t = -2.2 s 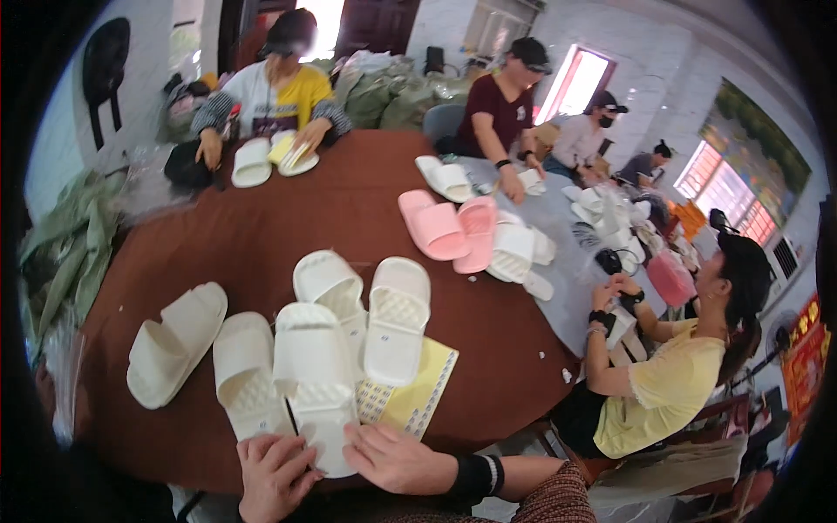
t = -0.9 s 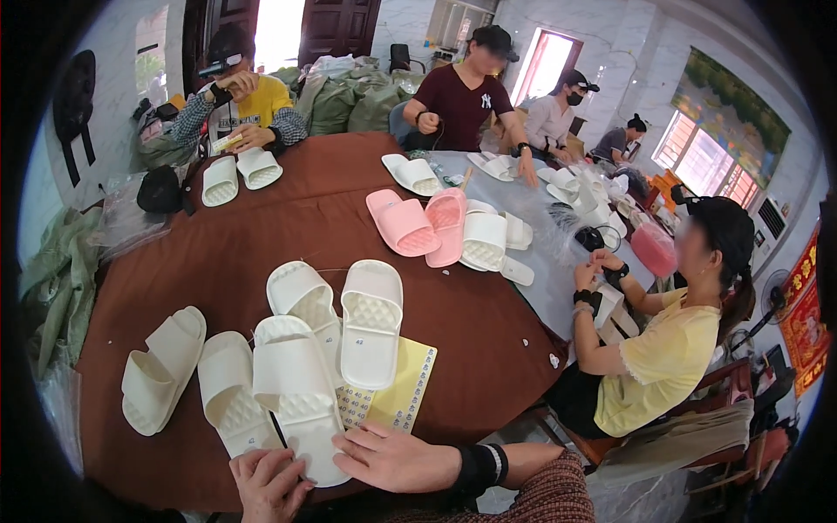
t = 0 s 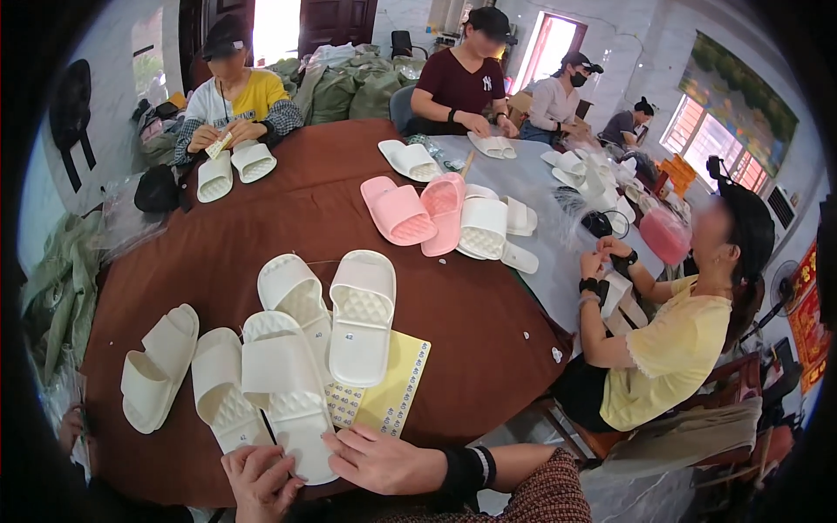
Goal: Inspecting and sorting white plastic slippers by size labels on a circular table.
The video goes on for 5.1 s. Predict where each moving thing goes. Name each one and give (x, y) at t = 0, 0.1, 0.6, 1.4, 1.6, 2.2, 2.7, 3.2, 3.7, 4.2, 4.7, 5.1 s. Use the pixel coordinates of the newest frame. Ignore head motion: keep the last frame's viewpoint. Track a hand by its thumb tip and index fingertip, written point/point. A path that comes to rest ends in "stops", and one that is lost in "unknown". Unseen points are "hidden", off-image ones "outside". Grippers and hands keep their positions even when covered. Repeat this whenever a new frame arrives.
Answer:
white slipper, size 42, left foot: (226, 394) (226, 394) (226, 394) (226, 394) (226, 394) (226, 394) (241, 414) (240, 410) (245, 414) (267, 406) hidden hidden
white slipper, size 42, right foot: (288, 395) (288, 395) (288, 395) (288, 395) (288, 395) (288, 395) (289, 400) (278, 369) (273, 359) (306, 338) hidden hidden
left hand: (297, 480)/(290, 457) (295, 480)/(289, 457) (300, 486)/(288, 466) (302, 481)/(293, 460) (306, 478)/(295, 455) (302, 481)/(293, 458) (243, 461)/(204, 429) (244, 445)/(255, 433) (264, 455)/(267, 439) (274, 479)/(283, 473) (142, 420)/(137, 411) (136, 396)/(139, 393)
right hand: (351, 473)/(340, 458) (352, 472)/(339, 457) (351, 463)/(332, 449) (371, 444)/(344, 438) (377, 434)/(352, 431) (362, 439)/(333, 429) (343, 426)/(328, 395) (325, 449)/(312, 396) (291, 446)/(277, 401) (357, 438)/(338, 397) (471, 248)/(459, 208) (382, 389)/(363, 382)

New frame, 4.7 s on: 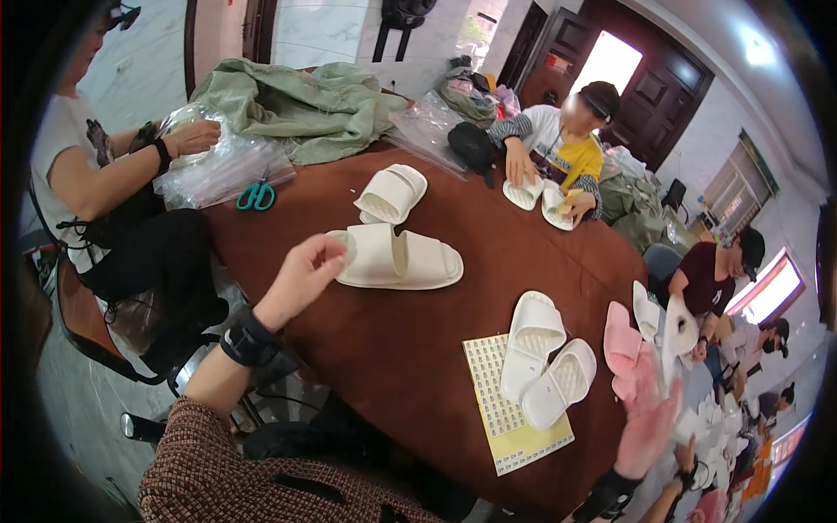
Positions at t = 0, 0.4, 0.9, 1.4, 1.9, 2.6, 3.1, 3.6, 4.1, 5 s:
cream slipper, size 40: (378, 256) (377, 255) (395, 265) (437, 356) (406, 321) (392, 317) (406, 346) stops
white slipper, size 38: (422, 261) (423, 262) (450, 272) (500, 377) (525, 382) (492, 373) (473, 367) stops
small size 38 sticker: hidden hidden hidden hidden hidden (467, 417) (461, 395) (461, 395) (461, 394) hidden
left hand: (340, 261)/(343, 253) (341, 240)/(340, 240) (347, 258)/(357, 243) (389, 326)/(404, 302) (339, 272)/(351, 245) (428, 249)/(440, 233) (386, 408)/(405, 396) (422, 439)/(443, 418) stops
right hand: (663, 403)/(670, 376) (538, 434)/(532, 419) (510, 443)/(509, 420) (551, 400)/(533, 381) (594, 410)/(579, 394) (557, 320)/(548, 314) (503, 396)/(504, 378) (469, 403)/(466, 384) (465, 405)/(463, 386) (458, 402)/(457, 381)

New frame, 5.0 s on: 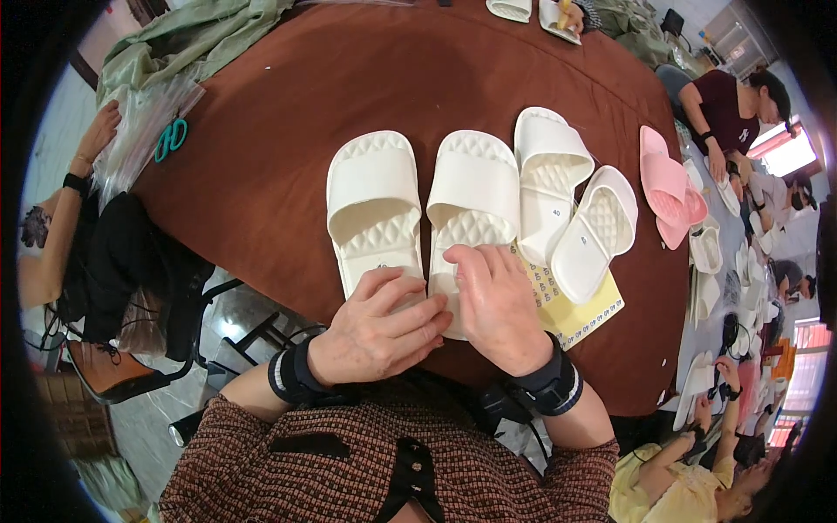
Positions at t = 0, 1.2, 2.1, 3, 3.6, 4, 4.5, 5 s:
small size 38 sticker: hidden (458, 278) hidden hidden (489, 279) (489, 278) (492, 276) hidden
left hand: (428, 338)/(442, 317) (429, 338)/(443, 317) (429, 338)/(443, 317) (428, 337)/(444, 316) (426, 335)/(446, 313) (455, 344)/(479, 310) (456, 339)/(483, 312) (456, 338)/(487, 309)
right hand: (463, 283)/(454, 255) (473, 279)/(460, 241) (470, 279)/(458, 250) (497, 284)/(493, 269) (496, 274)/(500, 261) (497, 276)/(497, 260) (495, 271)/(497, 257) (502, 267)/(503, 250)

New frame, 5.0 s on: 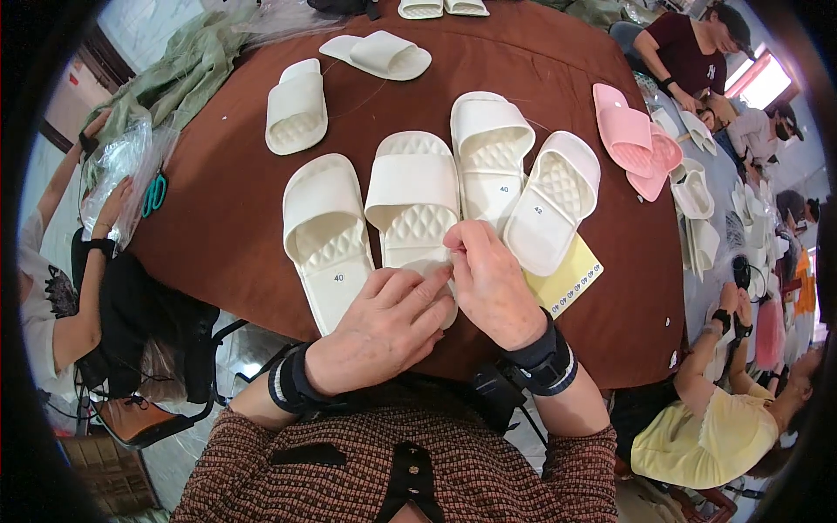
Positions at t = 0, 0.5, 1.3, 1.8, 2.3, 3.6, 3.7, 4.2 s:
white slipper, size 38: (415, 228) (415, 228) (415, 228) (415, 228) (413, 231) (447, 269) (447, 271) (463, 273)
small size 38 sticker: hidden hidden (444, 276) (444, 276) hidden (462, 326) (462, 327) (457, 333)
left hand: (428, 334)/(449, 300) (428, 333)/(447, 299) (417, 344)/(435, 317) (281, 270)/(275, 249) (297, 263)/(290, 244) (304, 260)/(290, 211) (315, 258)/(306, 202) (303, 246)/(295, 182)
right hand: (460, 256)/(456, 239) (463, 257)/(456, 235) (463, 257)/(457, 238) (459, 253)/(457, 238) (416, 260)/(404, 227) (423, 269)/(419, 192) (433, 274)/(429, 198) (484, 253)/(486, 205)

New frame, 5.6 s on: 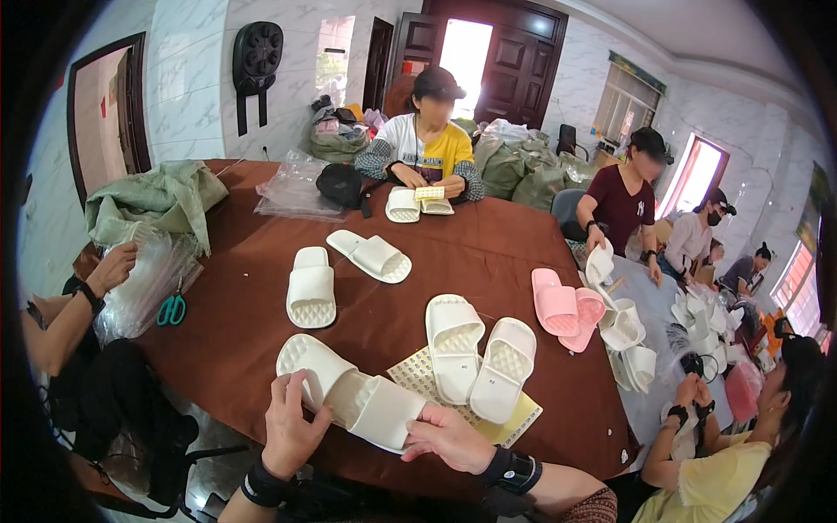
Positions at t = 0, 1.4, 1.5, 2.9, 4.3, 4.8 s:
cream slipper, size 40: (333, 382) (354, 360) (359, 357) hidden hidden hidden
left hand: (325, 410)/(304, 372) (322, 404)/(311, 367) (327, 403)/(318, 366) (418, 504)/(413, 493) (423, 426)/(434, 438) (446, 438)/(443, 430)
right hand: (406, 424)/(392, 421) (439, 430)/(427, 402) (446, 427)/(435, 398) (380, 513)/(336, 495) (430, 419)/(389, 409) (419, 403)/(399, 415)

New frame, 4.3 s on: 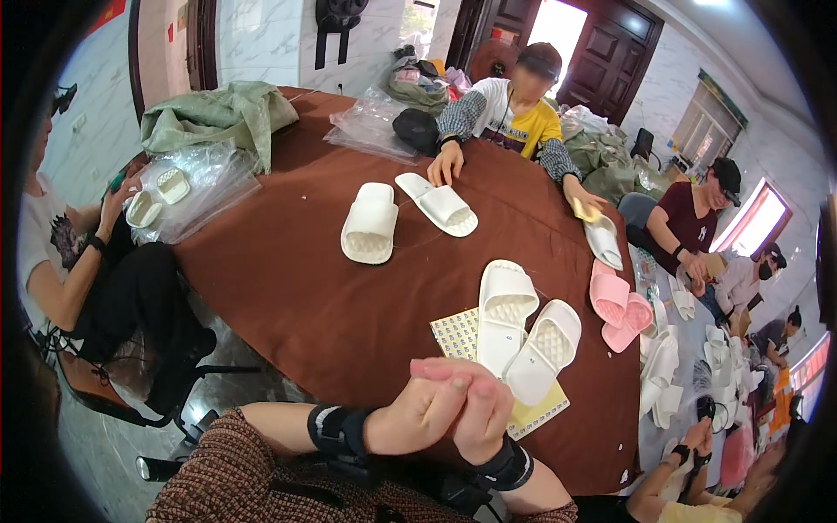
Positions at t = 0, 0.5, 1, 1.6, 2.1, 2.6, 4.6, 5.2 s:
white slide slipper: (173, 186) (173, 186) (173, 186) (173, 186) (173, 186) hidden (303, 235) (320, 247)
white slide slipper: (143, 209) (143, 209) (143, 209) (143, 209) (143, 209) hidden (328, 267) (361, 278)
left hand: (461, 389)/(466, 405) (480, 408)/(477, 398) (475, 419)/(476, 353) (471, 426)/(470, 391) (461, 438)/(470, 407) (348, 350)/(349, 335) (276, 210)/(272, 211) (279, 228)/(277, 231)
right hand: (477, 383)/(433, 362) (462, 364)/(436, 371) (491, 353)/(458, 317) (410, 388)/(415, 341) (410, 393)/(414, 349) (418, 382)/(419, 354) unknown

